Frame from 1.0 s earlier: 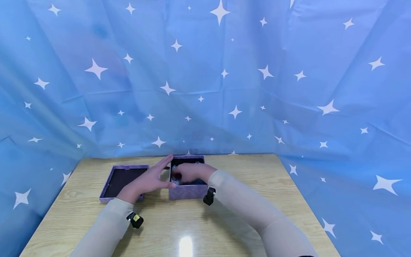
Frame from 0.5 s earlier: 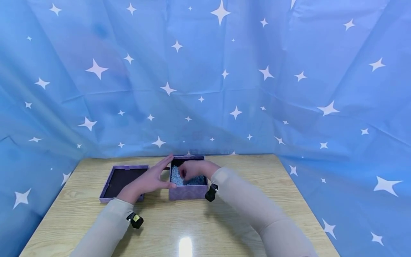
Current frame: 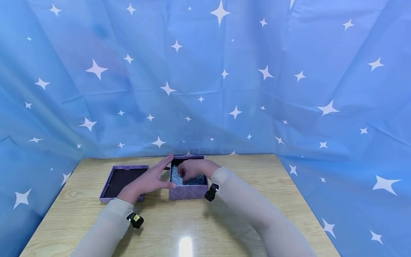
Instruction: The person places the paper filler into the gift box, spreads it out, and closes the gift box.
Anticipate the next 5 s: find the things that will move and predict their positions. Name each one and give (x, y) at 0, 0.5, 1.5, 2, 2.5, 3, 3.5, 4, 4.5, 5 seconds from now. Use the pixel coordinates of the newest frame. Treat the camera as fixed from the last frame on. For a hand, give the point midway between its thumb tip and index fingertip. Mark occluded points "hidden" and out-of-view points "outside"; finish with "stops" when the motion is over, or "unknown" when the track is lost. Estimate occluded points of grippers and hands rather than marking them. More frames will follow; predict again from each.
purple gift box lid with ribbon bow: (124, 182) (124, 182) (124, 182) (126, 183) (126, 183) (125, 182) (123, 178) (123, 173) (128, 166) (150, 165)
left hand: (180, 170) (179, 168) (136, 172) (122, 181) (119, 185) (118, 185) (117, 180) (115, 175) (120, 169) (141, 168)
right hand: (187, 180) (187, 173) (148, 175) (144, 186) (143, 186) (142, 184) (140, 180) (139, 175) (147, 169) (168, 167)

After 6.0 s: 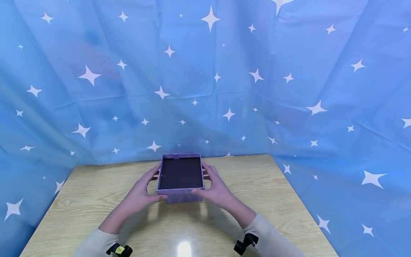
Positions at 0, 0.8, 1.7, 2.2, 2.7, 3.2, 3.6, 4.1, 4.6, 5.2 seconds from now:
purple gift box lid with ribbon bow: (181, 173) (184, 174) (190, 172) (190, 177) (189, 179) (187, 179) (186, 178) (184, 170) stops
left hand: (170, 179) (171, 176) (175, 177) (174, 174) (173, 171) (173, 175) (174, 181) (173, 172) stops
right hand: (201, 175) (208, 175) (214, 172) (215, 175) (214, 167) (209, 176) (208, 179) (205, 170) stops

